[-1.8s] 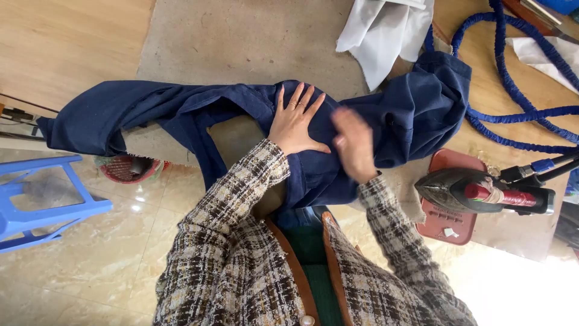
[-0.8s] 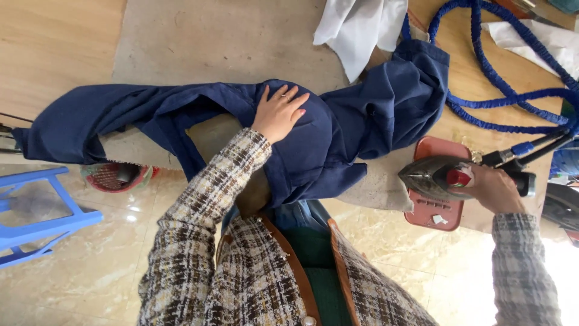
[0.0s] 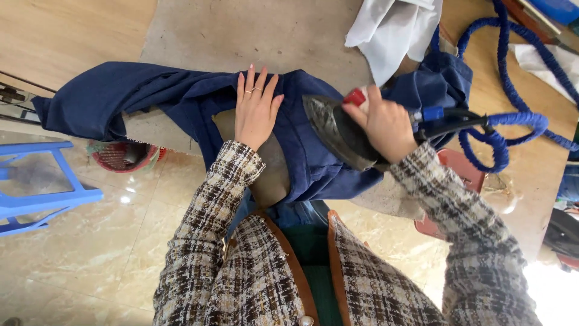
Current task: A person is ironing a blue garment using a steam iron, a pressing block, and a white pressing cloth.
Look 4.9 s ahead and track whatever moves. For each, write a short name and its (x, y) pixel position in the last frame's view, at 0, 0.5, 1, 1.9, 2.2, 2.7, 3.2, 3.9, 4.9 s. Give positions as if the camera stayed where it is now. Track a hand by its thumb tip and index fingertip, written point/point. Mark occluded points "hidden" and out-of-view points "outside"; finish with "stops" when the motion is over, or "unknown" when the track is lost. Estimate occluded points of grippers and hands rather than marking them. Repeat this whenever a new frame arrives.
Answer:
navy blue trousers: (297, 127) (297, 127) (291, 114) (295, 116) (286, 117) (292, 112) (295, 114) (298, 112) (294, 105)
steam iron with red handle: (355, 131) (367, 142) (349, 137) (357, 139) (345, 138) (328, 148) (319, 147) (318, 151) (312, 151)
left hand: (284, 95)/(277, 75) (281, 93)/(278, 74) (255, 80)/(249, 72) (251, 77)/(244, 68) (243, 70)/(243, 65) (263, 77)/(254, 75) (264, 78)/(256, 76) (262, 76)/(255, 69) (287, 208)/(285, 205)
right hand: (342, 108)/(368, 98) (361, 130)/(376, 118) (338, 130)/(355, 112) (347, 138)/(367, 118) (338, 130)/(357, 111) (315, 159)/(334, 138) (313, 154)/(323, 133) (303, 172)/(318, 147) (307, 159)/(315, 133)

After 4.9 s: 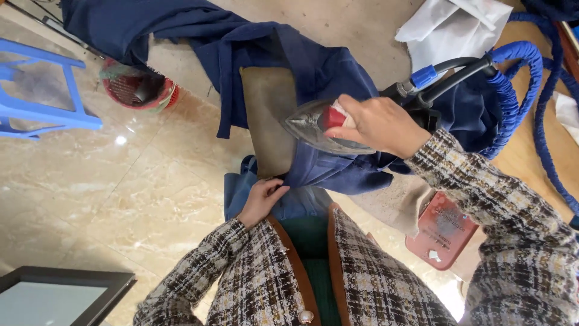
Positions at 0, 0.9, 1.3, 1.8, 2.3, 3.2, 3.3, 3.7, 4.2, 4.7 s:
navy blue trousers: (326, 86) (326, 79) (325, 82) (331, 114) (338, 119) (339, 118) (336, 119) (327, 122) (367, 73) (336, 73)
steam iron with red handle: (344, 125) (352, 118) (356, 123) (397, 164) (461, 220) (474, 219) stops
olive-brown pressing block: (269, 120) (269, 120) (269, 120) (269, 120) (269, 120) (269, 118) (264, 120) (235, 110) (250, 80) (238, 82)
left hand: (288, 186)/(286, 183) (278, 185)/(269, 194) (274, 187)/(270, 187) (277, 180)/(275, 175) (276, 179)/(272, 169) (279, 131)/(267, 123) (272, 138)/(265, 133) (234, 117)/(243, 122) (259, 118)/(263, 100) (271, 120)/(272, 103)
right hand: (329, 137)/(344, 115) (329, 131)/(355, 111) (340, 130)/(362, 110) (384, 166)/(402, 152) (475, 214)/(473, 215) (391, 122)/(398, 105) (378, 117)/(381, 112) (369, 162)/(374, 158) (320, 87)/(320, 60) (254, 104)/(255, 103)

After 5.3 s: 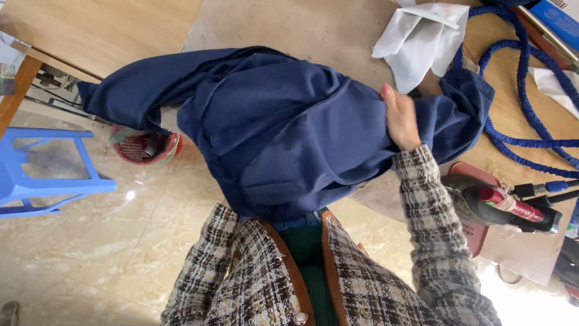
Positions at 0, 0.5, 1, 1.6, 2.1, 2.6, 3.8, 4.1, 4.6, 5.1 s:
navy blue trousers: (303, 127) (318, 141) (319, 142) (317, 143) (325, 138) (319, 145) stops
white pressing cloth: (421, 41) (421, 41) (421, 41) (421, 41) (421, 41) (421, 41) (428, 45) (416, 75) (426, 115) (392, 43)
left hand: (268, 150)/(272, 143) (265, 151)/(272, 147) (299, 171)/(288, 142) (293, 172)/(281, 157) (323, 164)/(304, 135) (330, 176)/(324, 135) (300, 172)/(288, 150) (351, 143)/(339, 111) (381, 75)/(387, 54) (287, 39)/(290, 37)
right hand: (386, 85)/(381, 108) (387, 121)/(394, 128) (401, 96)/(409, 101) (334, 118)/(327, 117) (375, 123)/(371, 114) (354, 135)/(359, 106) (482, 58)/(479, 60) (446, 84)/(448, 84) (472, 95)/(476, 91) (559, 24)/(538, 24)

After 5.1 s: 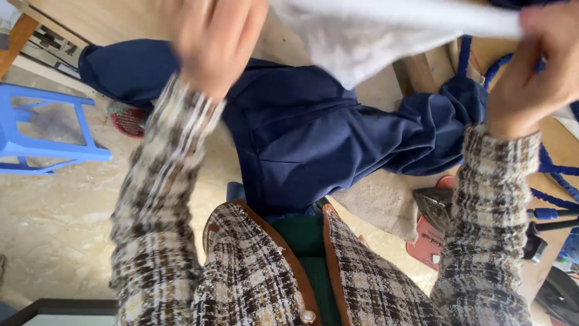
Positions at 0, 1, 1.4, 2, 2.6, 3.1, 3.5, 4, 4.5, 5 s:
steam iron with red handle: (470, 222) (470, 222) (470, 222) (463, 212) (308, 120) (224, 82) (217, 81) (201, 72) (217, 98) (290, 82)
white pressing cloth: (371, 32) (289, 118) (283, 117) stops
left hand: (250, 10)/(249, 7) (310, 156)/(296, 117) (322, 147)/(311, 112) (309, 153)/(296, 114) (282, 165)/(267, 134) (257, 155)/(246, 135) (243, 147)/(228, 138) (234, 147)/(234, 158) stops
right hand: (543, 24)/(521, 23) (308, 145)/(313, 112) (335, 131)/(347, 109) (460, 227)/(473, 213) (348, 150)/(364, 125) (303, 132)/(321, 112) (292, 131)/(316, 110) (264, 94)/(299, 81) (278, 134)/(310, 122) (339, 86)/(364, 80)

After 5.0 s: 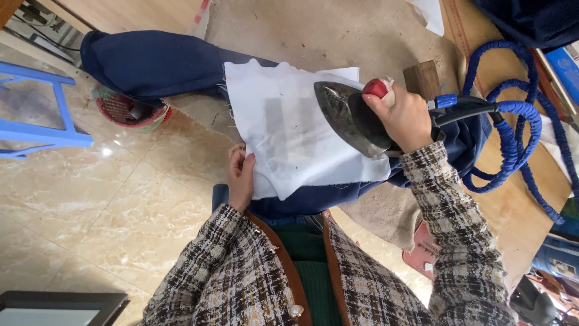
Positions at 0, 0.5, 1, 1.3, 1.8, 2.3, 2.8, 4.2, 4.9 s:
steam iron with red handle: (366, 118) (292, 146) (285, 148) (298, 145) (309, 145) (328, 140) (336, 121) (336, 140) (306, 123)
left hand: (252, 154)/(248, 164) (220, 154)/(245, 150) (216, 167)/(236, 162) (215, 169)/(233, 167) (217, 166)/(233, 165) (222, 157)/(231, 160) (276, 165)/(276, 157) (224, 110)/(220, 107) (237, 89)/(230, 89)
right hand: (365, 99)/(388, 95) (279, 164)/(303, 143) (262, 168)/(279, 139) (283, 155)/(303, 133) (288, 154)/(309, 127) (285, 151)/(310, 128) (302, 124)/(333, 105) (292, 159)/(318, 141) (254, 146)/(277, 117)

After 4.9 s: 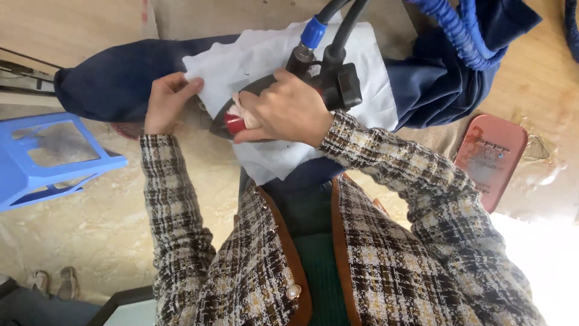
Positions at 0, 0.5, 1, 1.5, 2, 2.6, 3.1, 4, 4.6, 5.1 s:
navy blue trousers: (299, 118) (299, 118) (299, 118) (299, 118) (299, 118) (299, 118) (299, 118) (299, 118) (302, 108) (306, 108)
steam iron with red handle: (271, 107) (275, 129) (338, 76) (285, 128) (322, 86) (354, 120) (489, 165) (519, 160) stops
white pressing cloth: (289, 95) (289, 95) (289, 95) (289, 95) (289, 95) (285, 90) (291, 92) outside stops
left hand: (208, 82)/(203, 85) (205, 78)/(205, 83) (201, 68)/(202, 85) (186, 53)/(208, 83) (204, 71)/(191, 90) (196, 69)/(189, 91) (203, 58)/(193, 75) (301, 125)/(285, 92) (241, 129)/(238, 123) (244, 130)/(233, 128)
right hand: (235, 143)/(250, 105) (242, 164)/(261, 132) (320, 78)/(348, 50) (253, 164)/(271, 130) (297, 102)/(327, 74) (343, 142)/(348, 115) (505, 148)/(494, 148) (492, 101)/(499, 92) (354, 51)/(355, 41) (362, 55)/(370, 60)

